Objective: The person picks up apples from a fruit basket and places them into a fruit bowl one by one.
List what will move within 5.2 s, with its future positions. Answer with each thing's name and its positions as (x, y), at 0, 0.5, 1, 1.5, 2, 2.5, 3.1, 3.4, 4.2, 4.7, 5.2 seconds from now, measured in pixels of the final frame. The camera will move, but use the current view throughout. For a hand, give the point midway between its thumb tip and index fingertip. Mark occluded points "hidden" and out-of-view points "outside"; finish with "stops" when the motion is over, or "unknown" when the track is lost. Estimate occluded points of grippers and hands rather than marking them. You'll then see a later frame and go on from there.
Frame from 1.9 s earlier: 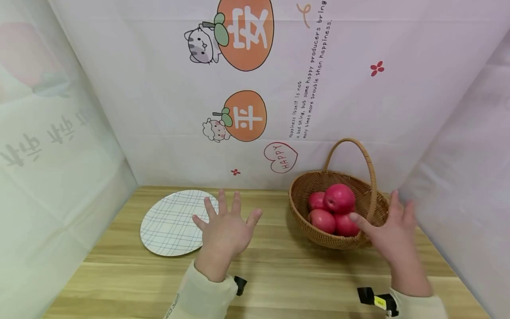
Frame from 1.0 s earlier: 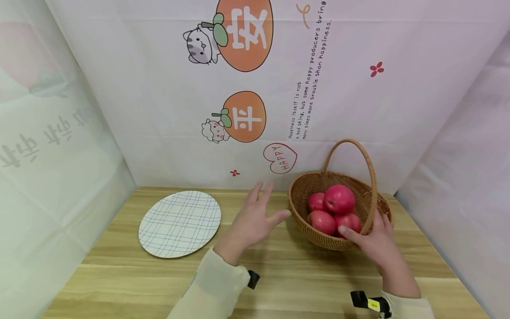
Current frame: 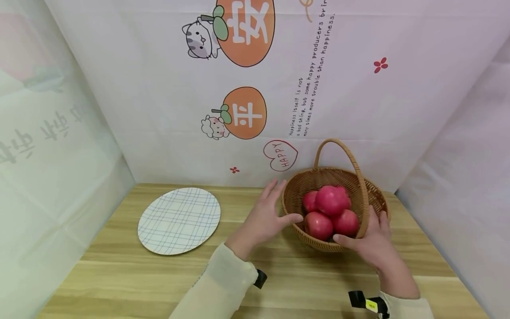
left hand: (300, 198) (308, 197) (315, 190) (318, 194) (318, 195) (322, 195) (326, 193) (327, 191) (332, 194) (329, 195) (326, 198)

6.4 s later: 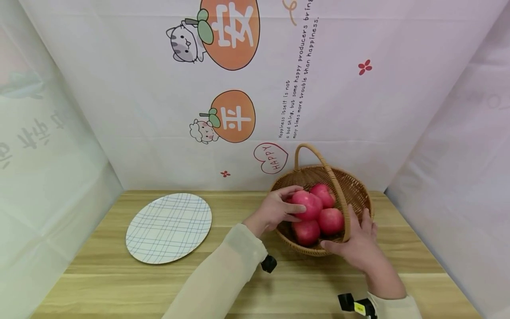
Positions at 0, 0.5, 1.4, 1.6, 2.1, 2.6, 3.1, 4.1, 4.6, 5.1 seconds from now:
red apple: (306, 206) (302, 206) (283, 205) (272, 206) (244, 207) (215, 208) (185, 210) (158, 210) (155, 211) (153, 210)
left hand: (311, 198) (305, 197) (285, 196) (274, 198) (247, 201) (218, 203) (186, 204) (163, 203) (158, 206) (157, 205)

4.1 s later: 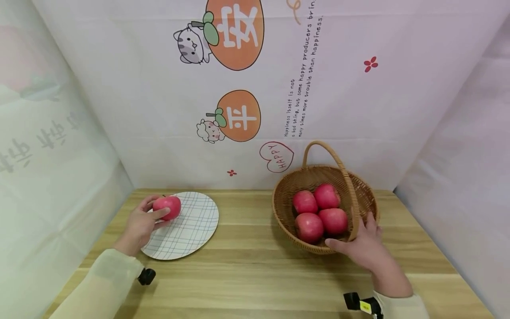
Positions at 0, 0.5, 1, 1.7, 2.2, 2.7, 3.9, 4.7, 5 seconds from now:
red apple: (167, 207) (163, 209) (162, 207) (160, 206) stops
left hand: (171, 201) (166, 204) (166, 202) (162, 204) (159, 205) (151, 199) (193, 179) (278, 197) (292, 201)

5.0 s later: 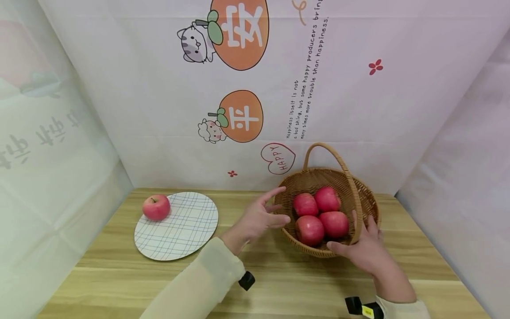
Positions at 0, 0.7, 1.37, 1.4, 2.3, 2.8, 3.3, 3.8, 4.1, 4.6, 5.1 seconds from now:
left hand: (294, 203) (309, 200) (316, 208) (316, 208) (318, 221) (321, 227) (321, 234) (321, 235) (321, 235) (322, 231) (316, 226)

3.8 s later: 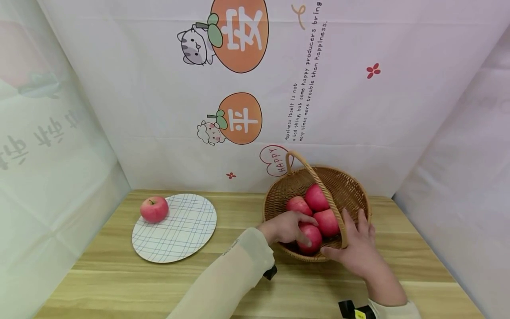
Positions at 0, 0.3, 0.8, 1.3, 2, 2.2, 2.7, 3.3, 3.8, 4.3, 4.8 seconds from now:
red apple: (309, 238) (310, 239) (312, 238) (308, 235) (295, 224) (290, 225) (251, 217) (214, 214) (193, 211) (190, 207) (187, 202)
left hand: (320, 237) (320, 237) (321, 233) (314, 228) (302, 216) (296, 218) (258, 211) (222, 208) (199, 203) (196, 199) (193, 195)

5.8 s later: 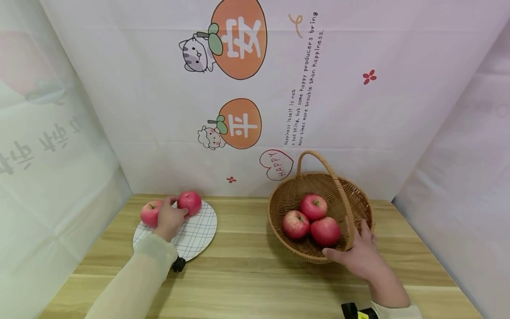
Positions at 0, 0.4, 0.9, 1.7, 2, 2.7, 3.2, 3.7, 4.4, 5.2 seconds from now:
left hand: (189, 204) (188, 200) (190, 197) (205, 179) (226, 181) (272, 196) (289, 205) (294, 210) (298, 214) (304, 221)

